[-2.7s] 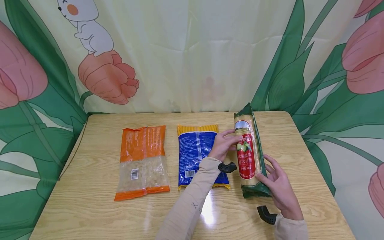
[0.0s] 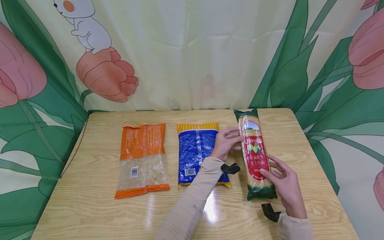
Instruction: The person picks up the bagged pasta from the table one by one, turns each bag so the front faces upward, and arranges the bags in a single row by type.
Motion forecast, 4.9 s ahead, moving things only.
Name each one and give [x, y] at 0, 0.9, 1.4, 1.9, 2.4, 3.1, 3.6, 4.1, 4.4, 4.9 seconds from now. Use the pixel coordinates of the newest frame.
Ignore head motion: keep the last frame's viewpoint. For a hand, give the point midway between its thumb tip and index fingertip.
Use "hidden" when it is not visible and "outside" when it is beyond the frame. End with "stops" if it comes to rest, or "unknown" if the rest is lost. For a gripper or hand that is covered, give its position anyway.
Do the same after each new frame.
left hand: [245, 133] [249, 138] [249, 140] [244, 136] [233, 131] [209, 126] [192, 127] [183, 133] [181, 137] [183, 139]
right hand: [268, 160] [269, 162] [268, 163] [266, 160] [255, 156] [239, 154] [229, 156] [220, 157] stops

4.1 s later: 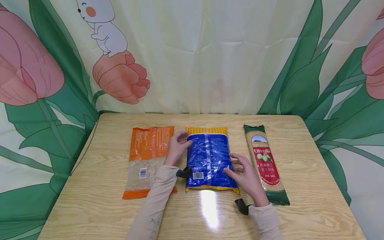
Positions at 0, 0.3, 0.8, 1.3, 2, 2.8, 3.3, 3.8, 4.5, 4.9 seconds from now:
left hand: [192, 137] [190, 141] [191, 142] [192, 143] [194, 141] [197, 134] [200, 132] [203, 133] [214, 134] [215, 134]
right hand: [229, 162] [227, 164] [228, 165] [228, 165] [229, 164] [225, 165] [222, 158] [214, 156] [218, 156] [220, 157]

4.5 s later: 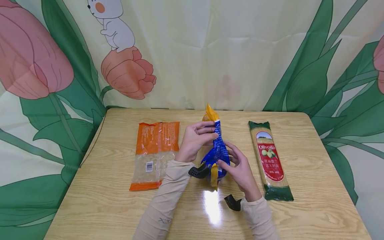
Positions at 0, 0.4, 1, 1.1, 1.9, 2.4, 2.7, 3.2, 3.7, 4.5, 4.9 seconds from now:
left hand: [219, 129] [220, 130] [219, 130] [214, 130] [199, 135] [202, 139] [202, 140] [194, 134] stops
right hand: [223, 151] [225, 153] [229, 155] [229, 155] [234, 150] [234, 151] [235, 150] [237, 151] [229, 155] [225, 157] [226, 159]

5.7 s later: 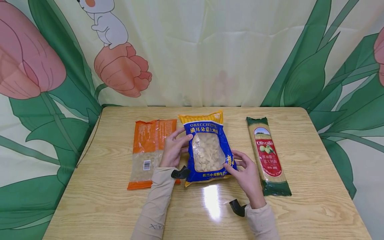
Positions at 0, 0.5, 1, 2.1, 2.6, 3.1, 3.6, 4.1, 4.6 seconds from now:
left hand: [191, 131] [194, 133] [198, 134] [195, 135] [184, 133] [166, 133] [151, 133] [142, 135] [135, 140]
right hand: [229, 157] [232, 159] [236, 161] [238, 158] [228, 153] [210, 152] [193, 153] [180, 156] [171, 161]

